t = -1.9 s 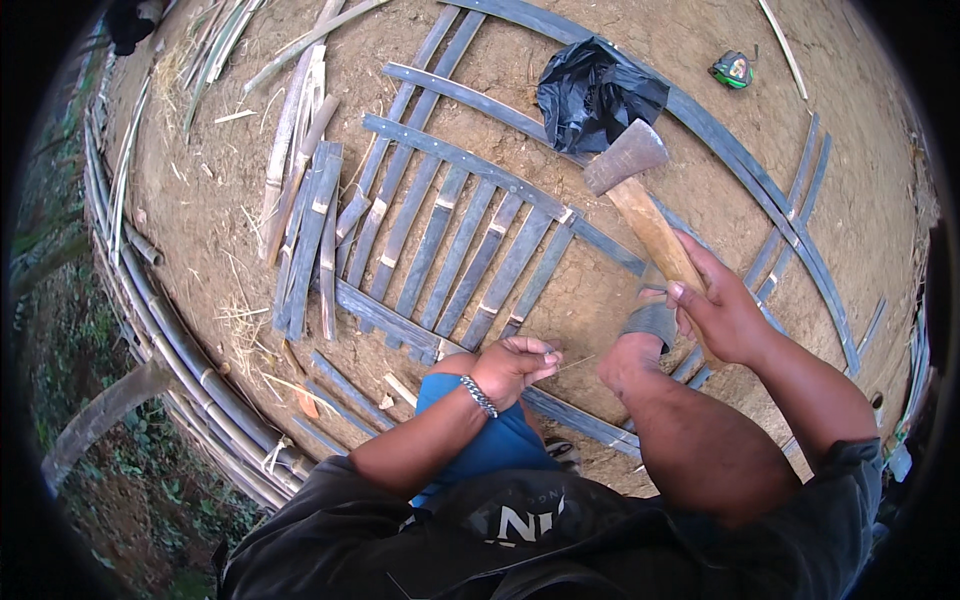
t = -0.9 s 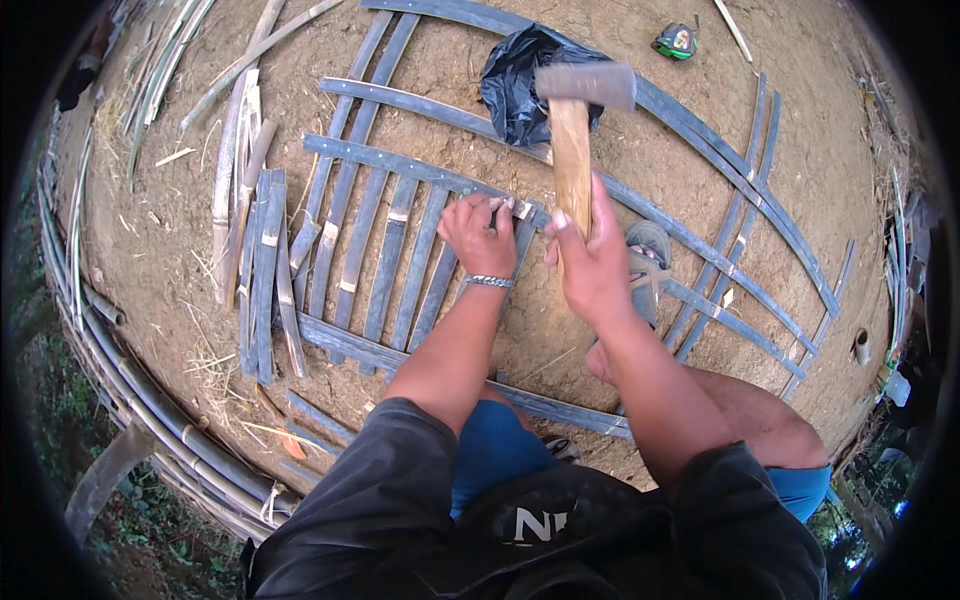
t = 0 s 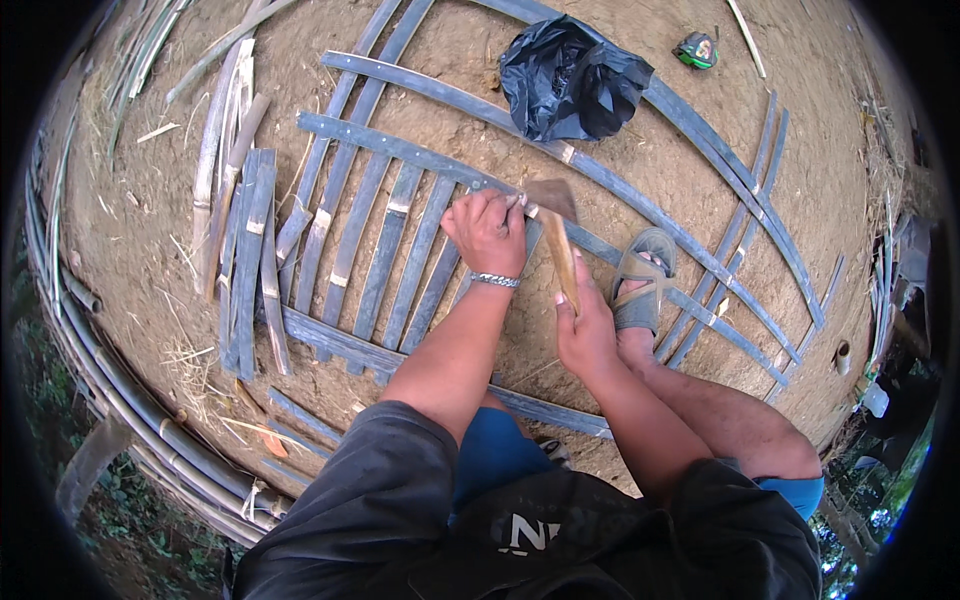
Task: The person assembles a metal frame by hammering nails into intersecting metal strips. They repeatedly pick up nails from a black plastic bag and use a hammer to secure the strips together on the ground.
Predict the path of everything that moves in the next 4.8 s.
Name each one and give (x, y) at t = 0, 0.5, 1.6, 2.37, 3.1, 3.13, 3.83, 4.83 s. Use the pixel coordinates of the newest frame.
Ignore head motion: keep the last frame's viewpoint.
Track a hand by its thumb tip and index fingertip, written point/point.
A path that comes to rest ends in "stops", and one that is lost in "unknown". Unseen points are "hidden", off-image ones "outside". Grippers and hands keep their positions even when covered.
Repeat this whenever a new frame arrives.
wooden-handled hatchet: (557, 232) (575, 238) (572, 222) (566, 244) (634, 257) (592, 250) (598, 153) (587, 160)
left hand: (517, 204)/(513, 199) (519, 203)/(514, 200) (496, 211)/(487, 191) (478, 100)/(444, 70) (480, 99)/(449, 68) (479, 98)/(447, 68) (479, 116)/(467, 103) (508, 173)/(502, 171)
right hand: (561, 299)/(575, 251) (571, 292)/(593, 244) (567, 287)/(591, 237) (565, 298)/(580, 252) (573, 292)/(589, 253) (572, 291)/(588, 254) (558, 218)/(588, 217) (553, 219)/(583, 209)

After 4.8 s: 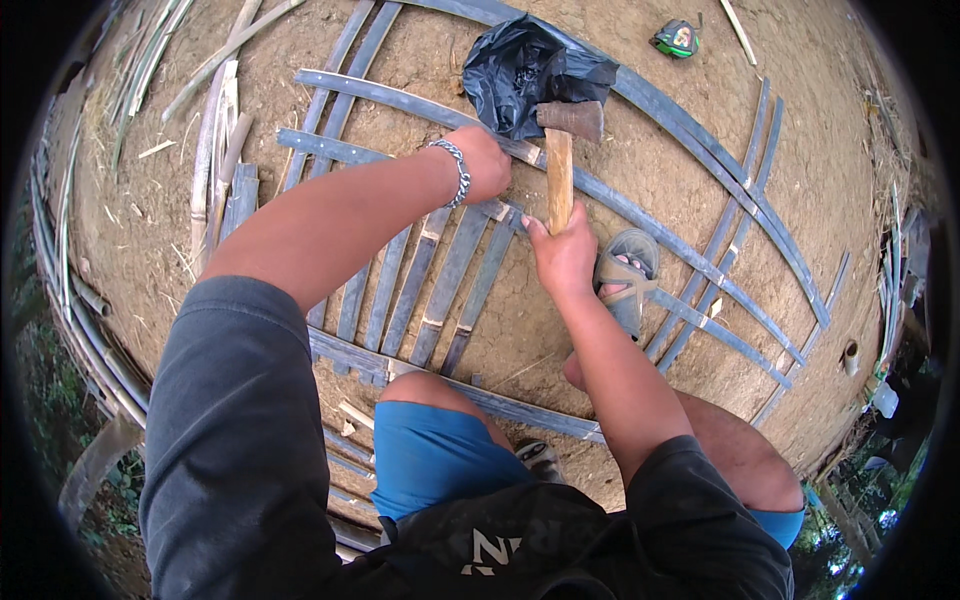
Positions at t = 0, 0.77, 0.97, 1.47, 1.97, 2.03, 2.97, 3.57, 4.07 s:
wooden-handled hatchet: (561, 160) (559, 158) (555, 154) (553, 152) (553, 152) (553, 152) (551, 157) (550, 154) (527, 247)
left hand: (481, 178)/(476, 176) (476, 197)/(475, 192) (474, 201)/(477, 195) (476, 200)/(478, 195) (474, 200)/(477, 196) (474, 200)/(477, 197) (474, 197)/(478, 192) (474, 200)/(481, 196) (479, 205)/(486, 200)
right hand: (528, 222)/(559, 211) (528, 219)/(558, 210) (526, 221)/(557, 209) (526, 218)/(556, 207) (526, 218)/(557, 206) (525, 217)/(557, 206) (529, 218)/(556, 210) (528, 217)/(557, 206) (530, 295)/(544, 259)

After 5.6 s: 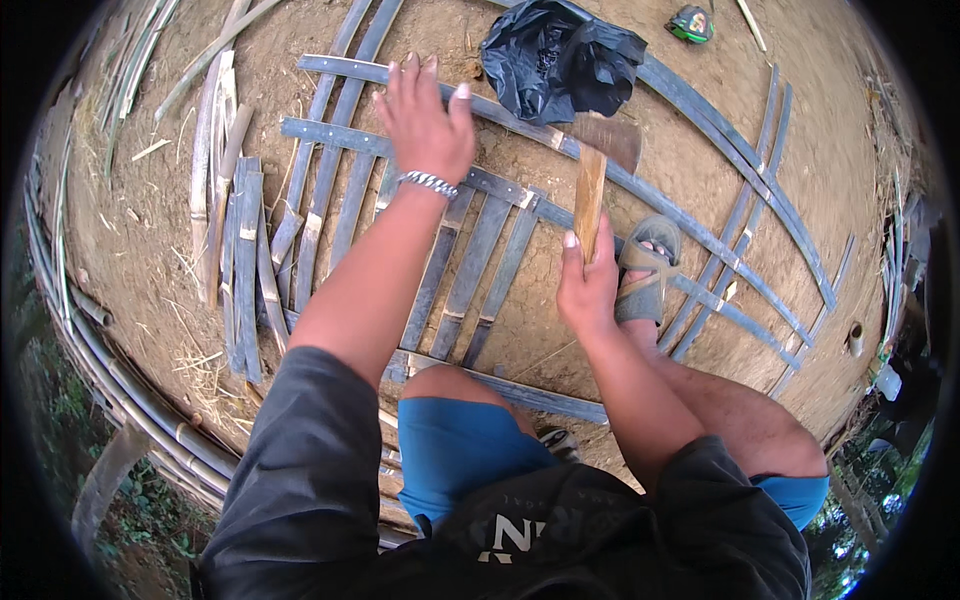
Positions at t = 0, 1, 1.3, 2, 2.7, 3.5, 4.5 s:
wooden-handled hatchet: (593, 180) (549, 229) (545, 230) (593, 135) (578, 144) stops
left hand: (460, 91)/(430, 61) (485, 100)/(459, 66) (487, 97)/(461, 65) (423, 105)/(418, 89) (453, 81)/(442, 80) (467, 75)/(461, 74) (458, 78)/(454, 76)
right hand: (569, 240)/(590, 209) (555, 283)/(566, 248) (556, 287)/(567, 255) (558, 190)/(582, 167) (549, 203)/(569, 177) stops

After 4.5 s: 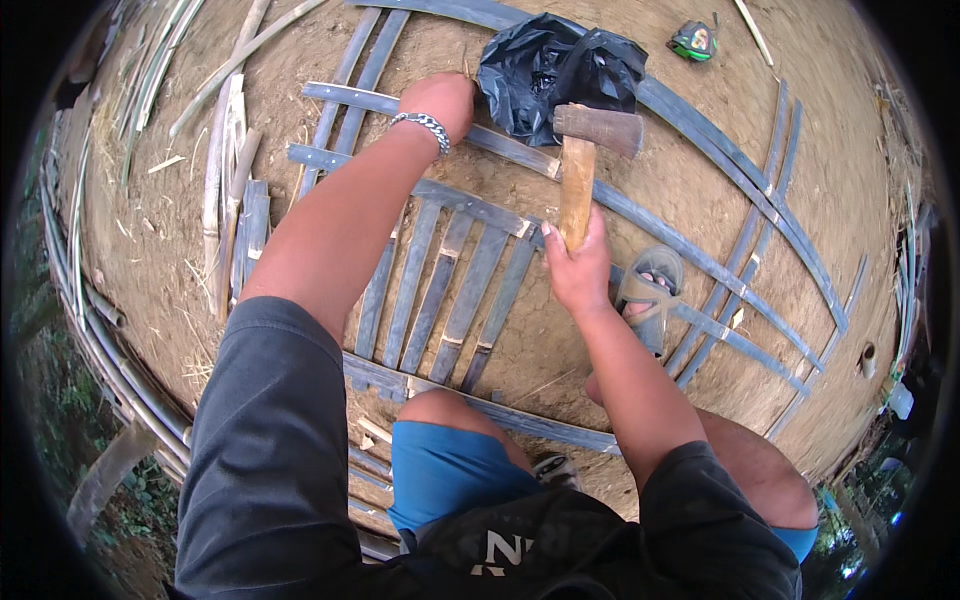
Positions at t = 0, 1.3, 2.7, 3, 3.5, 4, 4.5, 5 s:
wooden-handled hatchet: (579, 169) (583, 166) (571, 165) (569, 163) (573, 165) (553, 241) (561, 256) (565, 245)
small metal nail: hidden hidden (491, 217) (496, 218) (502, 219) (507, 216) stops
left hand: (458, 104)/(454, 102) (465, 111)/(459, 109) (490, 218)/(488, 211) (494, 221)/(491, 216) (496, 221)/(498, 218) (503, 221)/(504, 221) stops
right hand: (545, 230)/(569, 203) (549, 229)/(576, 201) (540, 226)/(566, 200) (539, 226)/(565, 200) (543, 225)/(568, 198) (556, 301)/(569, 256) (567, 311)/(575, 267) (572, 306)/(581, 265)

